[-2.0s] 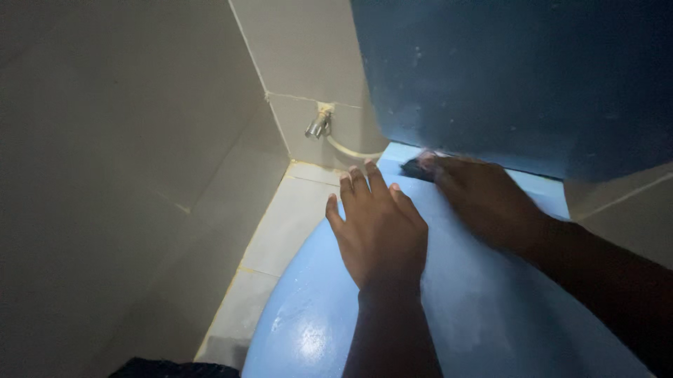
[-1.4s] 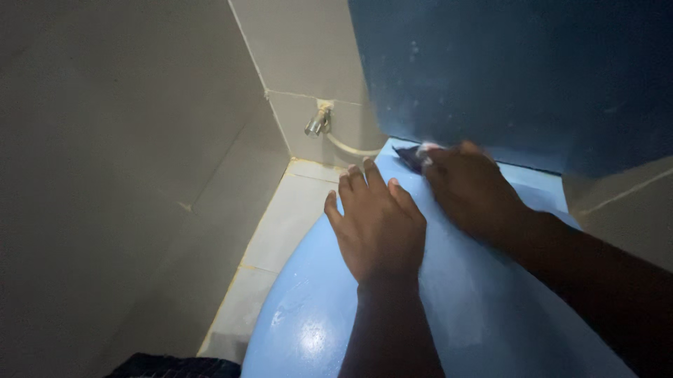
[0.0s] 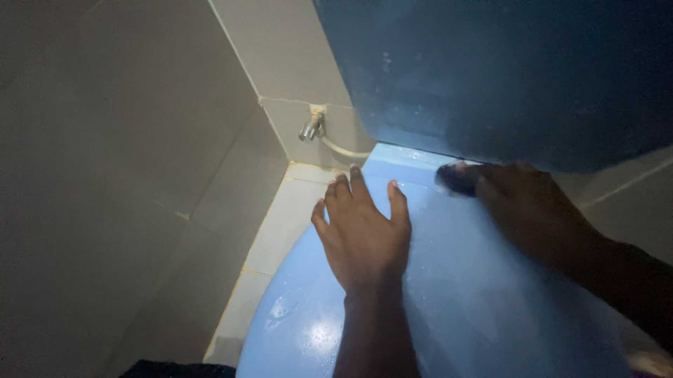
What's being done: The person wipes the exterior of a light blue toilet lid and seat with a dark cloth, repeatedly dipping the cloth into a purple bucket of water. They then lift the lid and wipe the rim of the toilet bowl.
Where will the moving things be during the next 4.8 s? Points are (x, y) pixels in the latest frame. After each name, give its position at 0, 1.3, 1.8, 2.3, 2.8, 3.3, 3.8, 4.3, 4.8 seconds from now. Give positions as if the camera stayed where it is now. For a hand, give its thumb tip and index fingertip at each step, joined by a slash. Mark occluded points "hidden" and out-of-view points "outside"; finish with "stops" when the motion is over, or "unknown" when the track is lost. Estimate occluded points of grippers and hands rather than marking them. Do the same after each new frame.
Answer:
dark scrubbing cloth: (459, 178) (407, 166) (435, 175) (475, 186) (454, 173) (402, 164) (383, 167) (365, 168) (371, 168)
left hand: (391, 185)/(353, 169) (382, 183)/(348, 169) (388, 176)/(349, 170) (392, 183)/(347, 159) (390, 179)/(350, 165) (388, 181)/(351, 168) (390, 185)/(352, 171) (389, 188)/(339, 173) (376, 190)/(341, 173)
right hand: (466, 184)/(458, 178) (434, 169)/(430, 173) (460, 175)/(446, 174) (511, 194)/(494, 177) (485, 186)/(472, 172) (431, 175)/(417, 163) (410, 182)/(394, 171) (389, 175)/(378, 167) (397, 173)/(384, 166)

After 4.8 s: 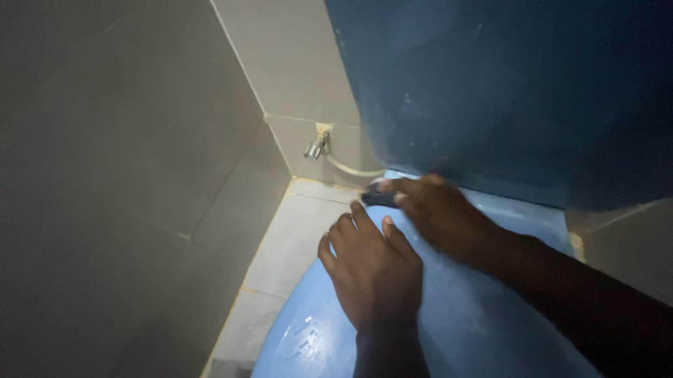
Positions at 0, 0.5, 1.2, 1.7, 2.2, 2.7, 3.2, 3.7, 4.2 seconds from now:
dark scrubbing cloth: (380, 196) (375, 196) (381, 184) (381, 188) (441, 192) (476, 207) (465, 203) (432, 195) (421, 191)
left hand: (388, 222)/(352, 204) (385, 222)/(351, 204) (383, 221)/(357, 209) (384, 218)/(360, 211) (384, 216)/(360, 210) (386, 218)/(362, 215) (386, 218)/(362, 214) stops
right hand: (407, 203)/(392, 193) (396, 198)/(388, 184) (403, 193)/(401, 189) (399, 193)/(391, 181) (465, 202)/(458, 197) (514, 219)/(498, 204) (491, 213)/(478, 203) (452, 203)/(442, 191) (438, 199)/(429, 190)

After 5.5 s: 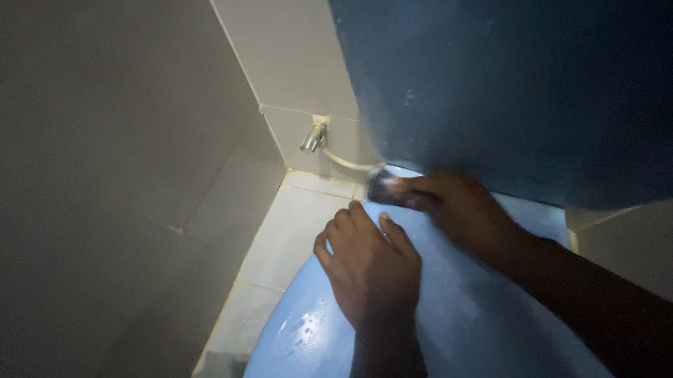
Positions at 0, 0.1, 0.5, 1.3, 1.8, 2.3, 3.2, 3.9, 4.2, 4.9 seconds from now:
dark scrubbing cloth: (390, 189) (401, 192) (369, 192) (369, 185) (387, 186) (410, 187) (383, 187) (431, 195) (378, 182) (512, 207)
left hand: (381, 217)/(355, 208) (381, 217)/(350, 204) (381, 219)/(346, 205) (379, 218)/(350, 208) (380, 217)/(355, 209) (382, 218)/(358, 213) (382, 220)/(360, 217) (380, 217)/(352, 208) (379, 214)/(357, 210) (473, 268)/(425, 212)
right hand: (404, 198)/(394, 196) (412, 200)/(398, 192) (390, 200)/(380, 193) (388, 192)/(381, 180) (404, 191)/(395, 183) (427, 198)/(422, 193) (398, 194)/(394, 188) (446, 197)/(437, 194) (406, 187)/(400, 184) (528, 220)/(509, 202)

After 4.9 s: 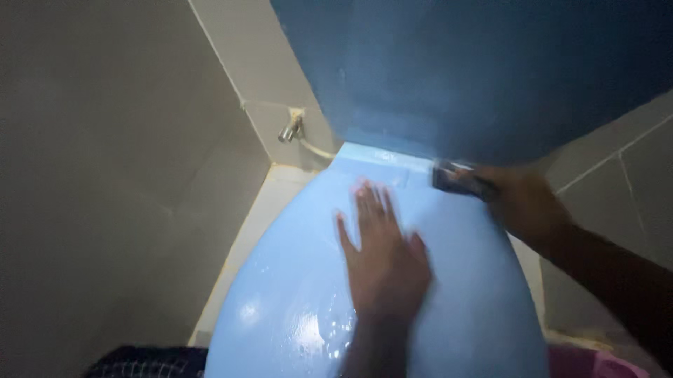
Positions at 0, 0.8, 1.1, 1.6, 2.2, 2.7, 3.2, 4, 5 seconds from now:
dark scrubbing cloth: (456, 178) (490, 187) (494, 192) (498, 195) (494, 201) (501, 209) (501, 203) (494, 189) (444, 248)
left hand: (410, 222)/(368, 177) (462, 270)/(424, 219) (459, 270)/(423, 219) (462, 268)/(425, 218) (460, 269)/(424, 217) (461, 269)/(424, 217) (460, 265)/(423, 216) (458, 268)/(419, 219) (403, 306)/(384, 251)
right hand: (469, 188)/(455, 175) (503, 202)/(490, 199) (502, 199)/(503, 216) (502, 201)/(499, 206) (508, 209)/(510, 226) (510, 220)/(510, 234) (507, 210)/(518, 245) (497, 200)/(497, 201) (441, 274)/(437, 232)

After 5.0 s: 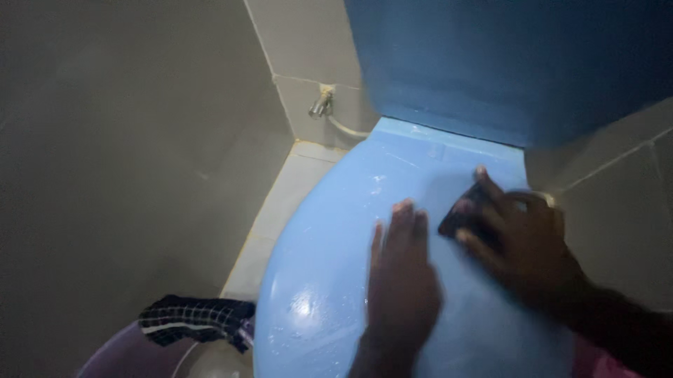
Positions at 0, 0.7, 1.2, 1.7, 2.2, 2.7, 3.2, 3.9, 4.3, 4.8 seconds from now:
dark scrubbing cloth: (469, 213) (420, 173) (434, 198) (477, 174) (497, 175) (503, 183) (487, 191) (424, 245) (386, 212) (370, 191)
left hand: (429, 264)/(412, 211) (355, 303)/(343, 249) (356, 300)/(346, 248) (357, 299)/(345, 246) (358, 299)/(347, 246) (358, 299)/(347, 247) (358, 300)/(346, 248) (357, 301)/(345, 249) (356, 302)/(335, 250) (360, 299)/(334, 249)
right hand: (465, 237)/(463, 198) (407, 205)/(404, 166) (428, 226)/(429, 188) (470, 193)/(480, 158) (491, 192)/(512, 160) (492, 206)/(509, 169) (472, 215)/(484, 174) (413, 266)/(413, 224) (374, 233)/(372, 195) (364, 215)/(360, 178)

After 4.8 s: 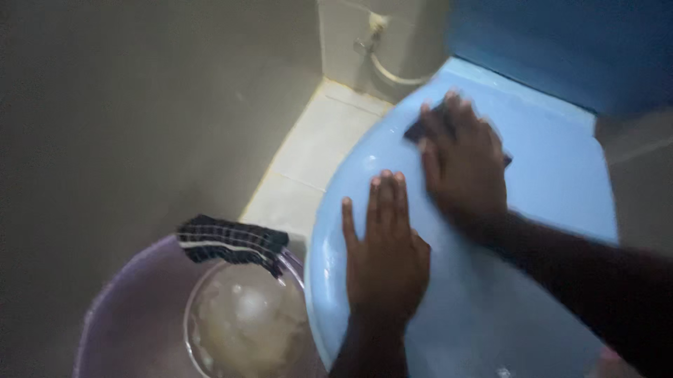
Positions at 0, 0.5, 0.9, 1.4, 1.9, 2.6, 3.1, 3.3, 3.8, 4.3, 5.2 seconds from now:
dark scrubbing cloth: (437, 125) (389, 125) (395, 99) (392, 100) (390, 101) (336, 185) (335, 202) (397, 225) (363, 265) (360, 258) (524, 311)
left hand: (413, 233)/(395, 178) (369, 203)/(340, 174) (329, 216)/(295, 209) (327, 219)/(306, 214) (325, 219)/(313, 219) (322, 212)/(311, 225) (325, 206)/(308, 217) (324, 209)/(311, 218) (320, 232)/(314, 226) (325, 248)/(280, 230) (384, 265)/(297, 254)
right hand: (426, 150)/(428, 109) (384, 147)/(377, 111) (370, 123)/(369, 113) (369, 117)/(377, 105) (370, 118)/(371, 109) (341, 212)/(328, 176) (341, 234)/(333, 197) (390, 255)/(374, 213) (362, 295)/(351, 249) (345, 296)/(348, 249) (503, 333)/(516, 289)

